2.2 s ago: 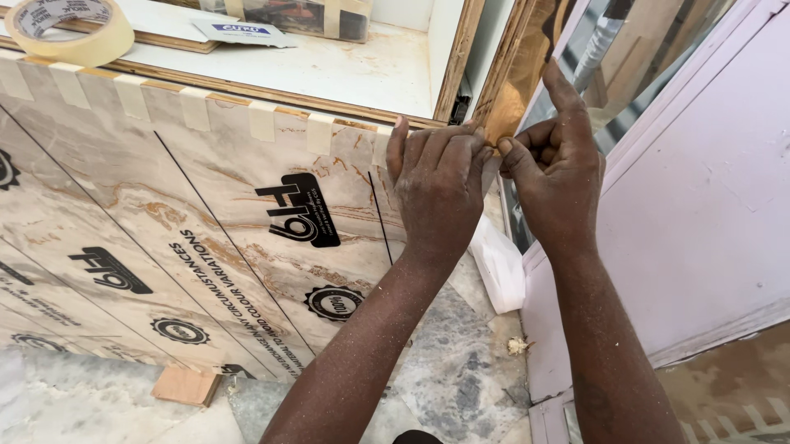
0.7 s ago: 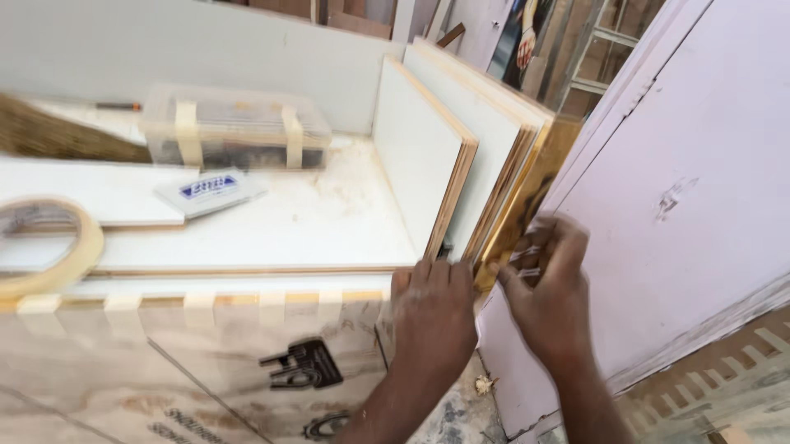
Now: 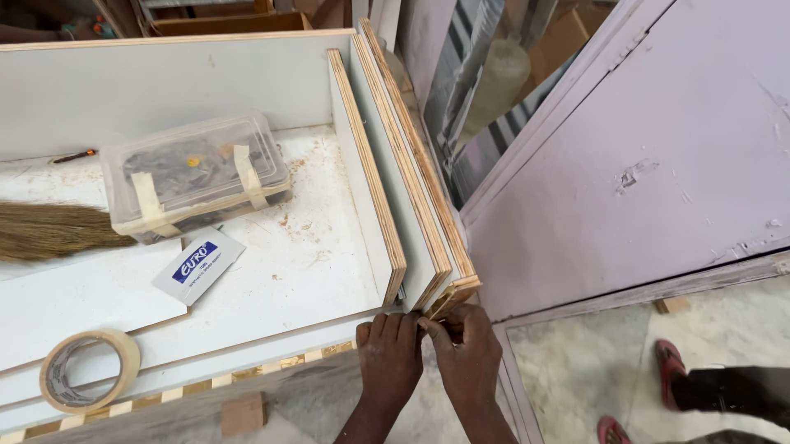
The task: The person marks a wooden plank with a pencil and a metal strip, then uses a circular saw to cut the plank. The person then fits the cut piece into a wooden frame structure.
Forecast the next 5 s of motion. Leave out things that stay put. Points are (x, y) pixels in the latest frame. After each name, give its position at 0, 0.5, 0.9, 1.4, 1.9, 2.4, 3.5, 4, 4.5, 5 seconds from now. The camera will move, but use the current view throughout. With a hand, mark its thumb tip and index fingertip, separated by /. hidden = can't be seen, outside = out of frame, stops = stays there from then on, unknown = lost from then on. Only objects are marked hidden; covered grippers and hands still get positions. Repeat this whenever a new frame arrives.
short gold laminate strip with white back: (453, 297) (450, 321) (463, 324) (456, 320) (470, 328) (474, 329) (446, 309) (455, 305) (430, 302) (418, 297)
left hand: (420, 329)/(416, 320) (417, 329)/(411, 316) (411, 322)/(409, 318) (381, 339)/(379, 325) (401, 339)/(397, 310) (416, 318)/(407, 314) (430, 319)/(418, 308) (444, 321)/(431, 306) (446, 311)/(435, 298) (441, 314)/(432, 295)
right hand: (423, 321)/(449, 314) (431, 323)/(443, 314) (431, 331)/(450, 314) (439, 328)/(450, 311) (443, 325)/(450, 315) (442, 334)/(452, 314) (462, 303)/(468, 266) (462, 308)/(482, 267) (442, 404)/(446, 392) (432, 331)/(442, 329)

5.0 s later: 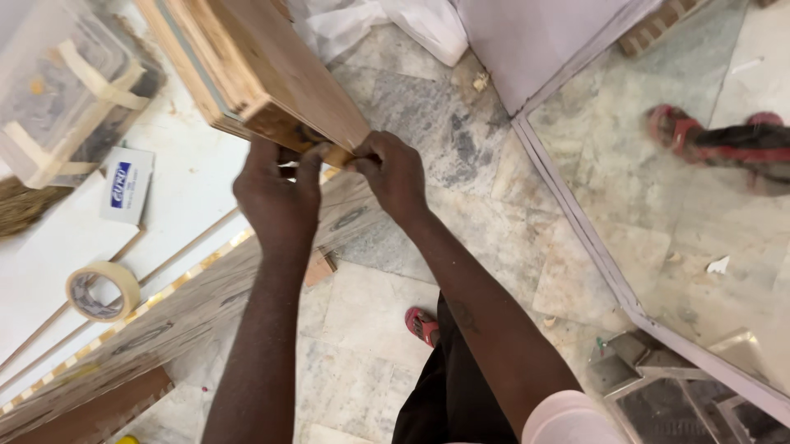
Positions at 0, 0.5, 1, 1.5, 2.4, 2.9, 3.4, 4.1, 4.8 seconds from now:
short gold laminate strip with white back: (300, 136) (320, 155) (341, 196) (337, 196) (121, 415) outside outside outside outside
left hand: (321, 146)/(296, 129) (316, 150)/(286, 138) (310, 170)/(292, 148) (318, 172)/(293, 151) outside outside outside outside outside
right hand: (352, 163)/(361, 157) (357, 155)/(357, 151) (365, 160)/(362, 154) (362, 157)/(358, 153) (270, 367)/(267, 359) outside outside outside outside

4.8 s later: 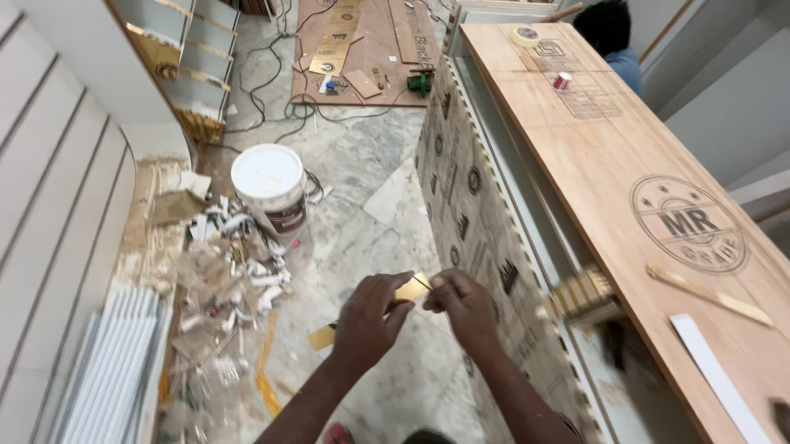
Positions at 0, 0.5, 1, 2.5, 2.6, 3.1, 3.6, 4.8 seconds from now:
short gold laminate strip with white back: (370, 311) (357, 99) (351, 3) (365, 34) (363, 47) (361, 74) (363, 71) (354, 78)
small rectangular plywood piece: (363, 83) (363, 83) (363, 83) (363, 83) (363, 83) (364, 80) (357, 77) (346, 73)
wide gold strip with black print: hidden (378, 83) (378, 83) (378, 83) (378, 83) (378, 83) (378, 83) (358, 78)
left hand: (409, 303)/(408, 274) (379, 74)/(376, 52) outside (366, 21)/(366, 24) (365, 36)/(366, 36) (363, 68)/(363, 62) (366, 65)/(367, 60) (358, 72)/(356, 69)
right hand: (437, 278)/(430, 286) (393, 65)/(389, 73) outside (392, 57)/(393, 59) (388, 72)/(389, 74) (370, 93)/(372, 85) (378, 86)/(385, 81) (362, 89)/(361, 87)

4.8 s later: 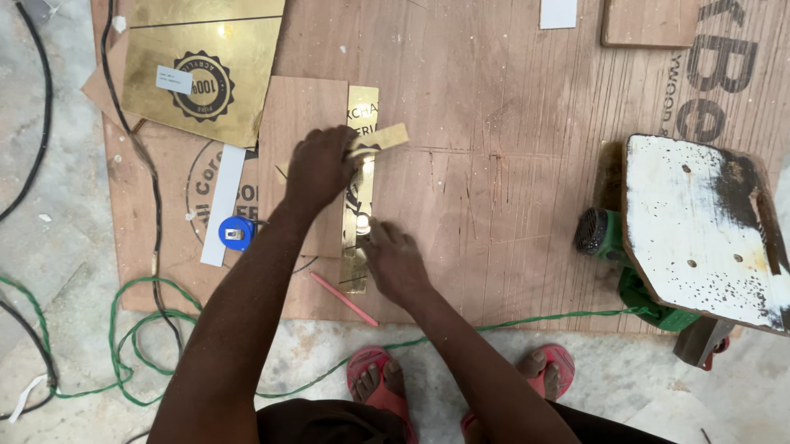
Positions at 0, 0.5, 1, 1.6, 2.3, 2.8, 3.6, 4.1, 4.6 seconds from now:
short gold laminate strip with white back: (348, 149) (451, 166) (467, 161) (481, 172) (470, 178) (476, 180) stops
blue tape measure: (236, 233) (236, 233) (236, 233) (236, 233) (236, 233) (236, 233) (246, 233) (214, 254) (229, 246)
pink pencil: (343, 298) (343, 298) (343, 298) (343, 298) (343, 298) (343, 298) (343, 298) (343, 298) (396, 298)
left hand: (359, 159)/(352, 139) (459, 178)/(467, 157) (479, 176)/(487, 148) (484, 175)/(484, 170) (480, 185)/(488, 155) (298, 280)/(292, 268) (254, 250)/(252, 209) (230, 266)/(203, 234) (401, 208)/(404, 172)
right hand: (373, 257)/(369, 236) (495, 251)/(500, 236) (508, 271)/(514, 246) (506, 271)/(514, 247) (505, 269)/(513, 246) (424, 268)/(425, 262) (425, 280)/(428, 272) (414, 296)/(417, 290) (420, 313)/(418, 304)

